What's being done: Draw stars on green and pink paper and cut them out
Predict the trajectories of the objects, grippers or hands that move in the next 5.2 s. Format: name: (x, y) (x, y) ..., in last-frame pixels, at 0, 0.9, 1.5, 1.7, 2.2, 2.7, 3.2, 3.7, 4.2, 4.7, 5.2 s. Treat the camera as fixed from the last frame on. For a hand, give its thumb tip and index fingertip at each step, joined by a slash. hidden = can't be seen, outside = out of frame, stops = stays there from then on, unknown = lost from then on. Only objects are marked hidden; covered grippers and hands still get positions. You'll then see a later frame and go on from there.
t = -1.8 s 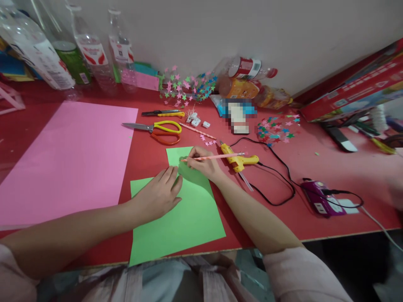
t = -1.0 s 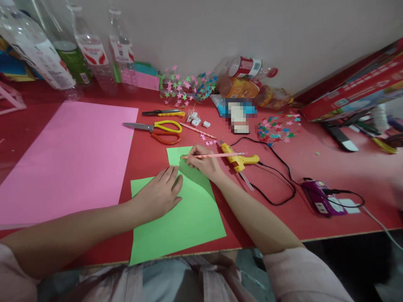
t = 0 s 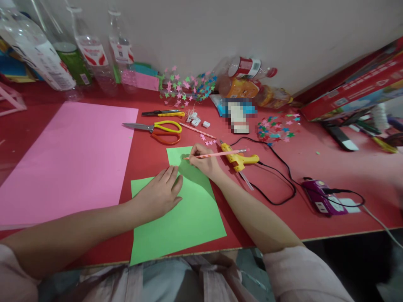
pink patterned pencil: (217, 154) (216, 156) (213, 159) (213, 161) (215, 161) (216, 162) (212, 163) (216, 161) (221, 155) stops

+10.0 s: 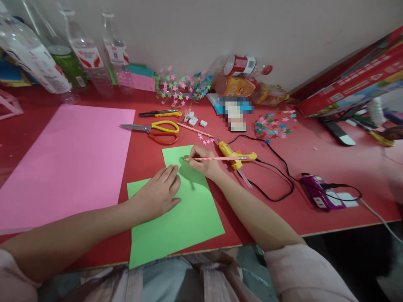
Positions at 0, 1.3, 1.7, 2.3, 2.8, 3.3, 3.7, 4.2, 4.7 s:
pink patterned pencil: (218, 159) (221, 152) (222, 151) (224, 151) (225, 150) (223, 152) stops
right hand: (190, 159)/(193, 160) (196, 154)/(197, 155) (196, 153)/(197, 153) (196, 153)/(200, 155) (198, 155)/(202, 156) (195, 155)/(199, 156) (193, 154)/(196, 156) (194, 154)/(197, 155) (197, 153)/(200, 155)

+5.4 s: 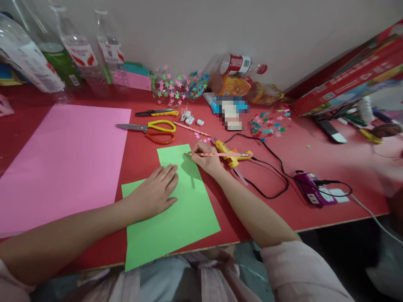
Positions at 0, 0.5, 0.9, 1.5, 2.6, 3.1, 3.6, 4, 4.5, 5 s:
pink patterned pencil: (220, 154) (219, 156) (222, 150) (205, 164) (203, 161) (204, 161) (204, 162) (206, 161) (206, 161) (205, 164)
right hand: (193, 154)/(196, 156) (192, 157)/(194, 158) (193, 145)/(197, 150) (178, 165)/(177, 163) (175, 164)/(179, 166) (176, 162)/(180, 164) (177, 161)/(181, 164) (179, 163)/(183, 165) (178, 164)/(183, 166) (175, 165)/(180, 167)

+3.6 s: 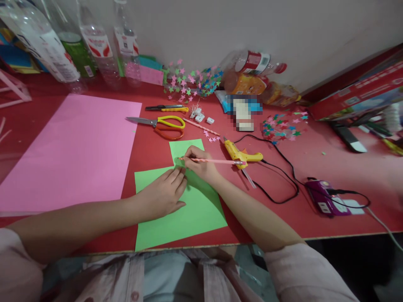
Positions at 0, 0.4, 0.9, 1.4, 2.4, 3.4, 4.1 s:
pink patterned pencil: (213, 161) (215, 160) (215, 160) (213, 163) (211, 165) (212, 169) (219, 153)

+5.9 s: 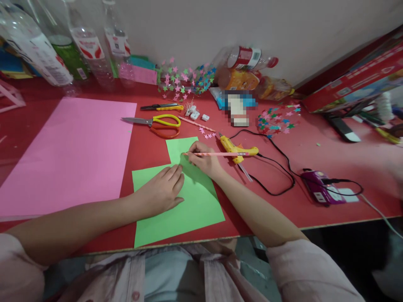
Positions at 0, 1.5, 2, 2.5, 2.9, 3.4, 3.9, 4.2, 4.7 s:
pink patterned pencil: (217, 154) (214, 158) (213, 160) (217, 159) (217, 161) (216, 163) (217, 157) (223, 159) (220, 155)

